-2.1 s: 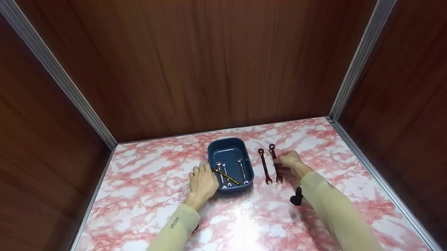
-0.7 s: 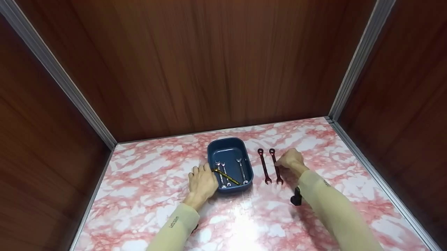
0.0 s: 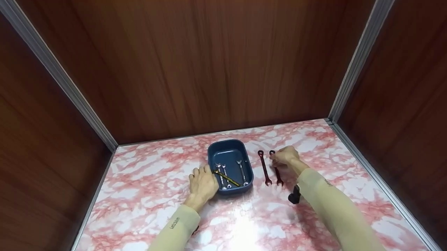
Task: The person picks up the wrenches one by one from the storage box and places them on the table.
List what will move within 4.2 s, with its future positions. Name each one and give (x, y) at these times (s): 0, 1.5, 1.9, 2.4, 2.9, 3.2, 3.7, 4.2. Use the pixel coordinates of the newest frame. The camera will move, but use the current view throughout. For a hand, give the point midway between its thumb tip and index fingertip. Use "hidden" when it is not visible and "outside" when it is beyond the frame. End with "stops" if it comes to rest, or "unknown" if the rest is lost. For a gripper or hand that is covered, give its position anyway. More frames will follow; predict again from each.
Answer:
right hand: (274, 155) (240, 152) (235, 157) (231, 165) (234, 168) stops

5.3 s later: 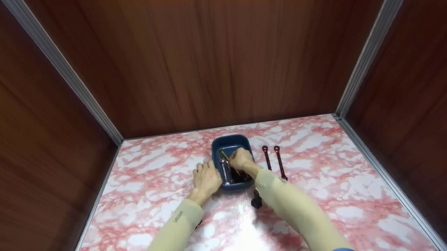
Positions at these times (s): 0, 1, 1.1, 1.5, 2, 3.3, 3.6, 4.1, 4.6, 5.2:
gold wrench: (231, 163) (239, 155) (241, 155) (247, 151) (262, 151) (290, 159) (290, 161) (291, 163) (290, 164) (286, 168)
right hand: (235, 160) (242, 152) (243, 152) (249, 148) (264, 146) (294, 154) (296, 157) (297, 159) (299, 160) (299, 157)

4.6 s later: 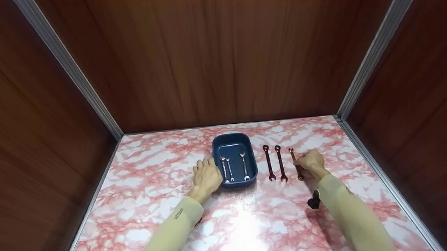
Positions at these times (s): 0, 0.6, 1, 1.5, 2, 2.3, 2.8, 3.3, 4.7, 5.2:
right hand: (299, 161) (300, 157) (297, 155) (288, 150) (278, 145) (271, 144) (254, 143) (241, 149) (231, 163) (234, 162)

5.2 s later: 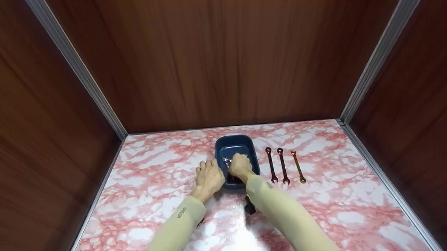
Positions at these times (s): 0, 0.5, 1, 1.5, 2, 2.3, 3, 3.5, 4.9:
silver open-end wrench: (228, 168) (230, 167) (228, 168) (229, 169) (230, 168) (232, 166) (236, 158) (245, 156) (277, 155)
right hand: (236, 163) (239, 163) (238, 165) (238, 166) (236, 166) (235, 165) (238, 158) (247, 155) (277, 153)

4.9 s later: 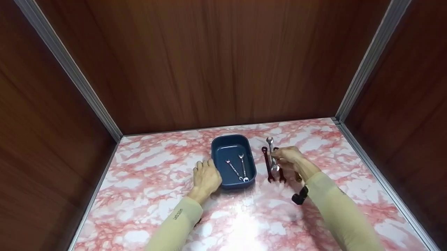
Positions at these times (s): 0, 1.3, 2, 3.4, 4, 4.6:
silver open-end wrench: (272, 154) (304, 164) (306, 166) (309, 168) stops
right hand: (273, 152) (306, 162) (311, 164) (289, 153) (263, 150) (244, 152)

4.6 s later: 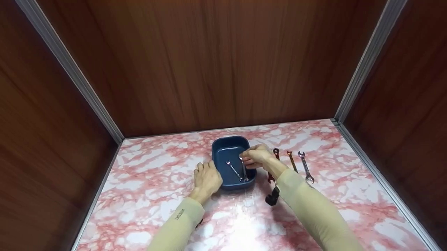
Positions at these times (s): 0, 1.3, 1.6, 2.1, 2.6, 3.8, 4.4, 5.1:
small silver open-end wrench: (235, 172) (235, 172) (235, 172) (232, 169) (231, 170) (231, 156) (243, 151) (267, 148)
right hand: (244, 153) (236, 163) (237, 161) (237, 163) (237, 166) (232, 154) (245, 148) (268, 147)

